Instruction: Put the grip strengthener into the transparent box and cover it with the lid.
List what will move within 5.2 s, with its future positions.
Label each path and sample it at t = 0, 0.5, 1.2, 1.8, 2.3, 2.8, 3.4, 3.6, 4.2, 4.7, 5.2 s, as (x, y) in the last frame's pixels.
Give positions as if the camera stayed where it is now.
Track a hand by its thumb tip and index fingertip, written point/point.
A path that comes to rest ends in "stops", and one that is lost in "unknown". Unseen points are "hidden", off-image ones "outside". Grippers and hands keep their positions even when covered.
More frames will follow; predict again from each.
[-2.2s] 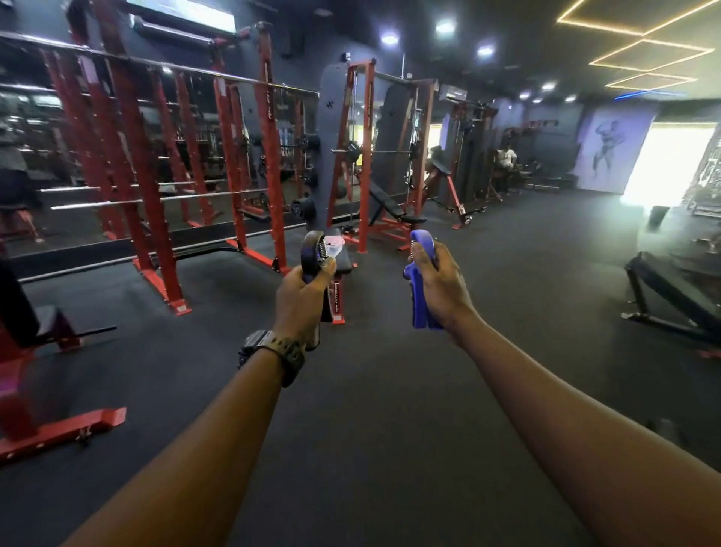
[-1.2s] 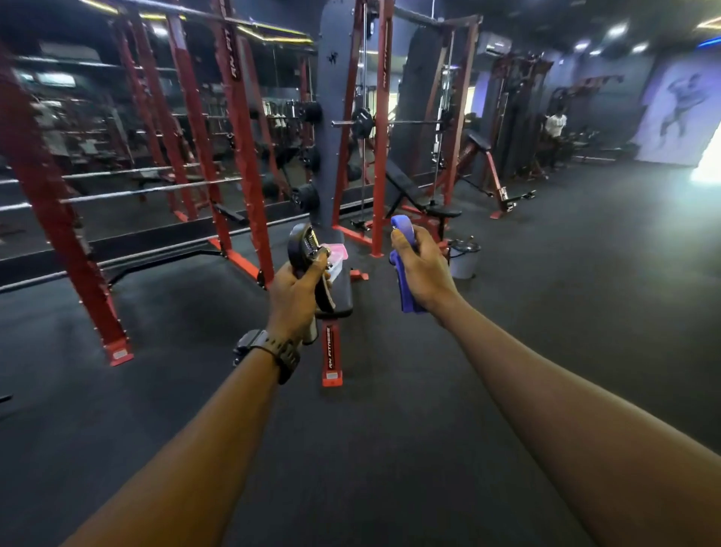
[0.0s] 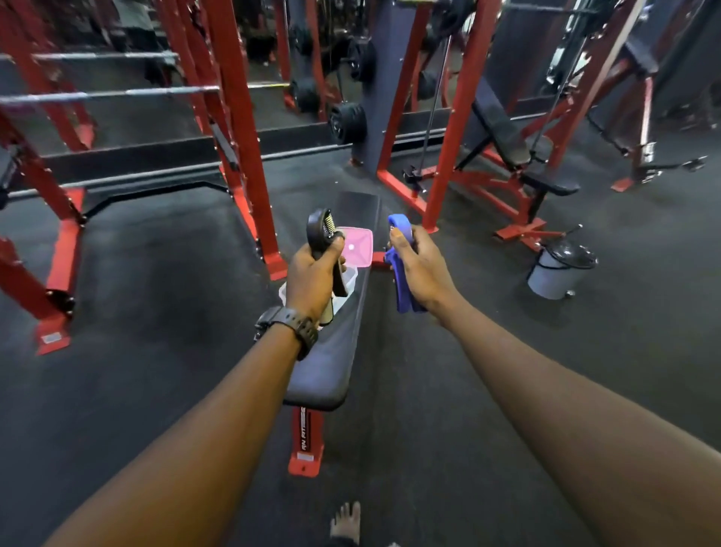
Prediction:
blue grip strengthener: (400, 261) (389, 207) (369, 207) (352, 246) stops
black and grey grip strengthener: (326, 255) (339, 209) (328, 205) (337, 229) (338, 255) stops
black and grey grip strengthener: hidden hidden hidden (320, 276) (320, 276) (326, 280) (321, 295) (309, 299) (308, 311) (307, 316) (303, 317)
all-black grip strengthener: hidden hidden hidden hidden (328, 278) (324, 275) (325, 285) (321, 281) (321, 293) stops
left hand: (343, 237)/(343, 247) (353, 192)/(350, 203) (335, 193)/(337, 199) (345, 221)/(335, 223) (340, 252)/(333, 255) (311, 267)/(311, 264) (316, 288)/(306, 287) (308, 296)/(289, 287) (312, 304)/(296, 292) (311, 308)/(296, 294) (332, 297)/(309, 292)
right hand: (391, 230)/(388, 238) (383, 188)/(379, 196) (364, 203)/(359, 198) (352, 248)/(349, 238) (355, 245)/(353, 240) (322, 260)/(316, 258) (326, 277)/(313, 273) (317, 284)/(302, 281) (321, 293)/(315, 278) (330, 293)/(313, 283) (331, 293)/(318, 280)

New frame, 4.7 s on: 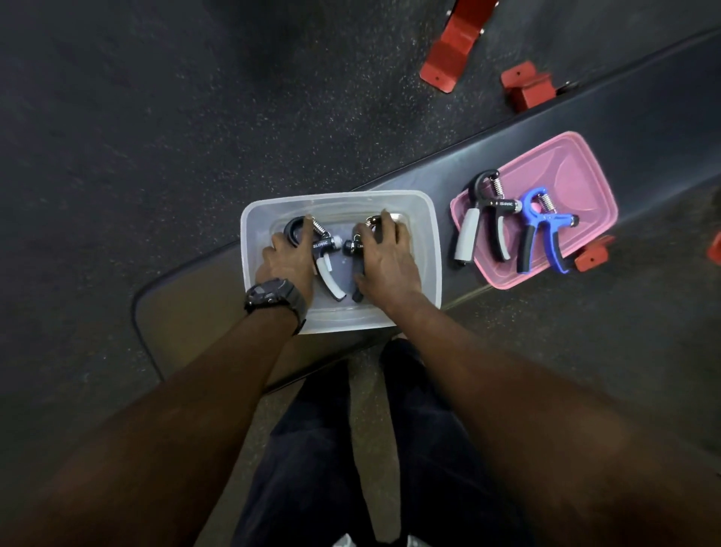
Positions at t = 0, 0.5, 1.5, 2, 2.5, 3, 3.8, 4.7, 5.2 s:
blue grip strengthener: (543, 226) (543, 226) (541, 220) (538, 221) (532, 228) (467, 186) (370, 258) (372, 246) (373, 245)
black and grey grip strengthener: (484, 211) (484, 211) (479, 204) (477, 209) (358, 227) (306, 246) (310, 244) (303, 243) (303, 241)
black and grey grip strengthener: (312, 250) (307, 244) (287, 262) (287, 262) (287, 262) hidden hidden hidden hidden
left hand: (296, 275)/(309, 217) (351, 292)/(334, 235) (524, 251)/(509, 192) (512, 237)/(509, 194) (391, 275)/(379, 207) (331, 287)/(325, 234) (328, 272)/(314, 233) (337, 274)/(330, 234) (347, 271)/(324, 229)
right hand: (364, 276)/(364, 223) (357, 285)/(375, 230) (520, 243)/(569, 206) (517, 239)/(559, 212) (512, 247)/(551, 216) (443, 225)/(487, 166) (360, 271)/(354, 253) (392, 249)/(393, 211) (375, 291)/(369, 249)

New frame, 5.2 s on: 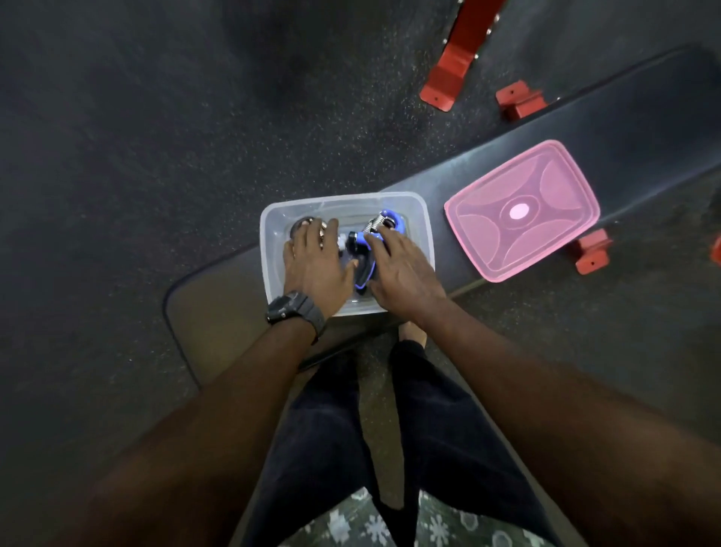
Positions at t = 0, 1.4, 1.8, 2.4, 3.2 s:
blue grip strengthener: (374, 241) (381, 255) (381, 255) hidden hidden
black and grey grip strengthener: (312, 238) (320, 263) (320, 263) hidden hidden
pink plastic lid: (520, 211) (531, 180) (383, 176) (352, 256) (347, 257)
left hand: (351, 262)/(330, 226) (480, 199)/(438, 178) (199, 133)/(277, 162) (290, 288)/(262, 238) (297, 269)/(267, 234)
right hand: (376, 280)/(370, 245) (598, 167)/(621, 153) (500, 124)/(491, 146) (414, 263)/(436, 212) (405, 254)/(427, 212)

